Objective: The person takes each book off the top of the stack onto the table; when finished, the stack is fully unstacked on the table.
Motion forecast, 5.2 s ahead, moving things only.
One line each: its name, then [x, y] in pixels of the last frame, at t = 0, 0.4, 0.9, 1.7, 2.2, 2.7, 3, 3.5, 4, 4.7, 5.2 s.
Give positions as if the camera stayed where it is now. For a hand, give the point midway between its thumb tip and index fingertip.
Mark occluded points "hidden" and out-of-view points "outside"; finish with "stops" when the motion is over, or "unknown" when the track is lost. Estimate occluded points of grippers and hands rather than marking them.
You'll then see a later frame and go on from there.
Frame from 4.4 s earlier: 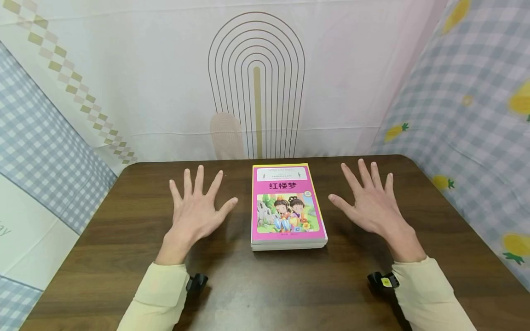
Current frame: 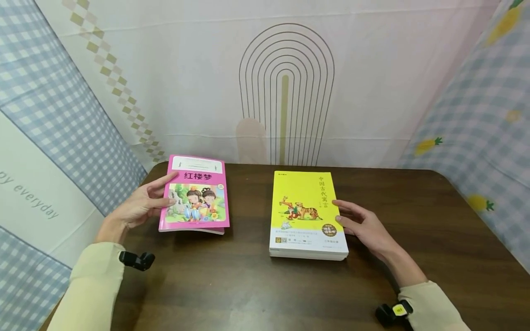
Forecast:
pink book with two cartoon children: hidden [189, 200] [188, 204] [180, 201] [177, 201] stops

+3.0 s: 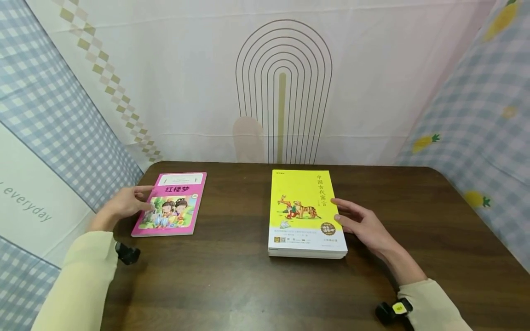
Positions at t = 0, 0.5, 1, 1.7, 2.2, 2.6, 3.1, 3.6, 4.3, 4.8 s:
yellow book with a tiger: [304, 210] [304, 210] [304, 210] [304, 209] [295, 211] [293, 211] [285, 211] [281, 207] [258, 195] [232, 188]
left hand: [157, 196] [225, 186] [274, 200] [285, 201] [276, 203] [275, 204] [267, 204] [263, 201] [239, 189] [215, 183]

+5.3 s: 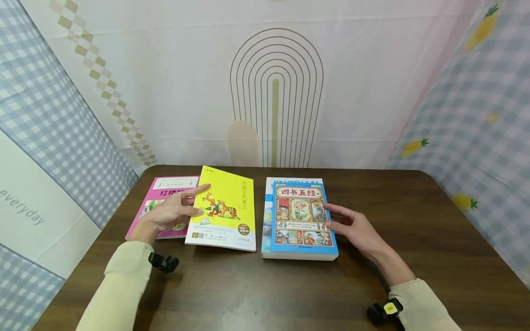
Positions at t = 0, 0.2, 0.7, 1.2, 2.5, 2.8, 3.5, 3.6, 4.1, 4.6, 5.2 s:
blue book with picture panels: [301, 217] [301, 217] [301, 217] [301, 217] [301, 217] [301, 217] [301, 217] [302, 217] [308, 219] [313, 222] [318, 227]
left hand: [211, 198] [215, 200] [217, 206] [217, 205] [211, 198] [238, 201] [275, 210] stops
right hand: [326, 213] [326, 213] [325, 213] [325, 213] [326, 213] [326, 213] [324, 212] [324, 211] [327, 215] [331, 219] [334, 221]

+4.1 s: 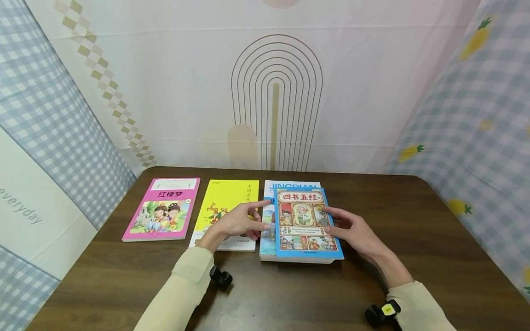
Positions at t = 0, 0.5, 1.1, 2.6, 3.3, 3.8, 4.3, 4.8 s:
blue book with picture panels: [306, 222] [311, 225] [316, 229] [341, 217] [367, 210] [358, 223] stops
right hand: [324, 218] [329, 221] [332, 224] [359, 209] [386, 202] [373, 215] stops

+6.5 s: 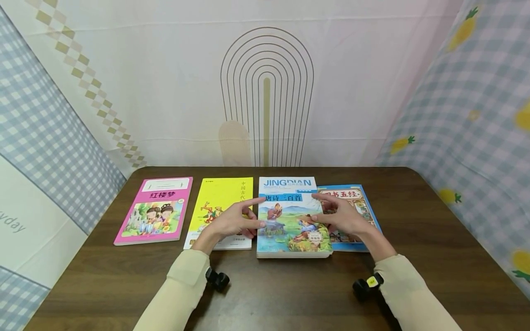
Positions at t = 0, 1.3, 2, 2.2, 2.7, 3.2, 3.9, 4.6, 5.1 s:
white and blue JINGDIAN book: [291, 214] [301, 217] [304, 218] [306, 219] [313, 217] [331, 206] [361, 199] [393, 205] [410, 212]
right hand: [313, 205] [324, 209] [324, 211] [326, 211] [334, 207] [353, 198] [385, 190] [417, 193] [433, 199]

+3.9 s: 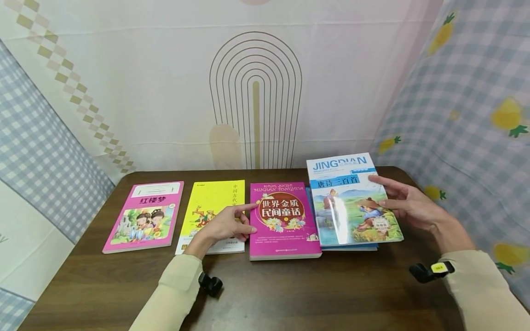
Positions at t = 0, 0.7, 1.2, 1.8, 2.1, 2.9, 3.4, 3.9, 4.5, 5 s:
white and blue JINGDIAN book: [350, 199] [381, 203] [398, 210] [404, 215] [403, 215] [400, 214] stops
right hand: [373, 189] [403, 191] [419, 196] [421, 201] [420, 202] [417, 205] [415, 206] [422, 207] [404, 180] [359, 193]

